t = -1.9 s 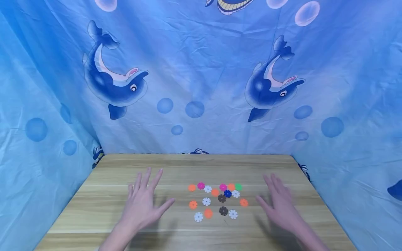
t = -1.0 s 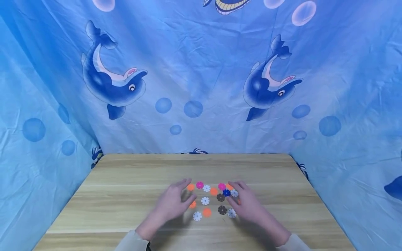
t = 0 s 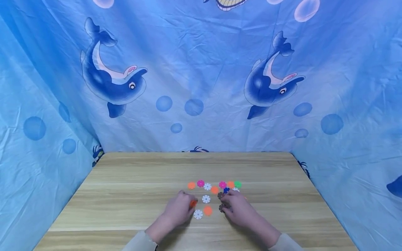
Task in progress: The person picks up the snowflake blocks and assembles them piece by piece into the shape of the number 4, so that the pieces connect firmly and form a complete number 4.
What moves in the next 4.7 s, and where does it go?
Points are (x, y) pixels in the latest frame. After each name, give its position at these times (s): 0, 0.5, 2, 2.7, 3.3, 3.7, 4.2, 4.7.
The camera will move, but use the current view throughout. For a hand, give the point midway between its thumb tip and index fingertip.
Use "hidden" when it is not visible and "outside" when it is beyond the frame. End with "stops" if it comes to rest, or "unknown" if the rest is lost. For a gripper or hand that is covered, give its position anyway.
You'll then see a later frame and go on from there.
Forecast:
orange snowflake block: (193, 203) (193, 203) (206, 176) (208, 179) (210, 181) (210, 184) (205, 175) (202, 172)
brown snowflake block: (221, 196) (220, 199) (215, 175) (215, 178) (216, 180) (215, 184) (211, 174) (209, 171)
left hand: (191, 209) (190, 207) (204, 180) (205, 181) (206, 183) (206, 186) (202, 179) (198, 175)
right hand: (217, 208) (218, 211) (213, 174) (213, 177) (213, 180) (213, 185) (220, 182) (227, 205)

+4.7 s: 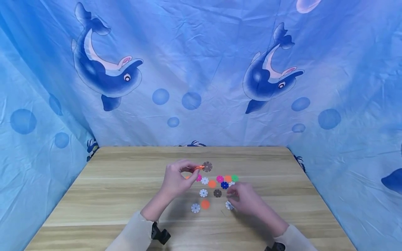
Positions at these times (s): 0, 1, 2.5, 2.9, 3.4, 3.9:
orange snowflake block: (200, 167) (199, 166) (206, 168) (208, 169) stops
brown snowflake block: (207, 167) (206, 167) (213, 168) (214, 170) stops
white snowflake block: (229, 205) (235, 184) (222, 166) (223, 168) (223, 169) (221, 170)
left hand: (196, 170) (196, 170) (203, 171) stops
right hand: (224, 200) (230, 186) (220, 168) (220, 170) stops

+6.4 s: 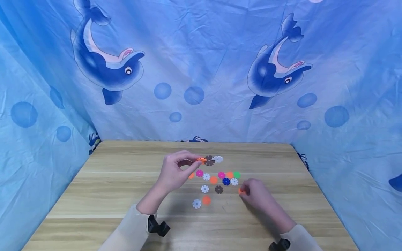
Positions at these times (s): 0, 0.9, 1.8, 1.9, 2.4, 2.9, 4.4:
orange snowflake block: (202, 160) (202, 160) (202, 160) (203, 161) (205, 163) (206, 165) (207, 166)
orange snowflake block: (242, 190) (240, 176) (233, 158) (231, 159) (230, 161) (229, 163) (229, 166)
right hand: (238, 197) (236, 178) (231, 157) (229, 158) (229, 158) (228, 160) (227, 164)

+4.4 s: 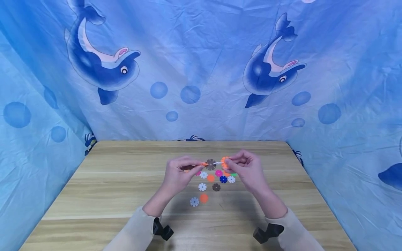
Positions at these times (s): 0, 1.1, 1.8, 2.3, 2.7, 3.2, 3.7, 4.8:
orange snowflake block: (204, 165) (196, 158) stops
brown snowflake block: (210, 165) (203, 158) (204, 158) (204, 159) (205, 159) (206, 159) (207, 160) (204, 158)
white snowflake block: (218, 163) (211, 156) (212, 156) (212, 157) (213, 157) (213, 158) (214, 158) (212, 156)
orange snowflake block: (225, 163) (219, 155) stops
left hand: (200, 166) (192, 160) stops
right hand: (224, 162) (230, 156) (232, 165) (231, 171) (229, 174) (227, 178) stops

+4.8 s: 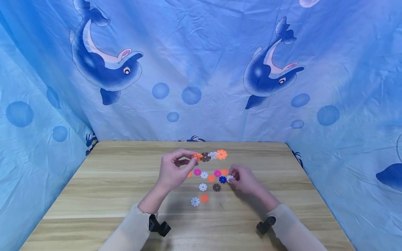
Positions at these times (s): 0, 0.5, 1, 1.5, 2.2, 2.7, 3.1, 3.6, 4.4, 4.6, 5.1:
white snowflake block: (231, 178) (234, 161) (236, 152) (233, 154) (232, 156) (232, 159) (231, 158) (231, 159) (232, 156) (232, 157) (230, 154)
right hand: (226, 181) (230, 161) (233, 152) (231, 155) (230, 157) (230, 159) (229, 160) (229, 161) (231, 159) (230, 158) (235, 152)

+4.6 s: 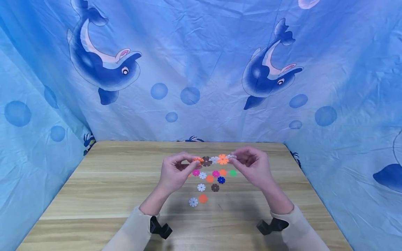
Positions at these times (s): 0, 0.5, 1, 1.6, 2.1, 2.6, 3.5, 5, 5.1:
green snowflake block: (233, 173) (233, 173) (233, 173) (233, 173) (233, 173) (233, 173) (238, 163) (239, 159) (239, 159)
right hand: (229, 159) (234, 153) (234, 154) (232, 164) (230, 169) (228, 176) (233, 162) (233, 155) (233, 156)

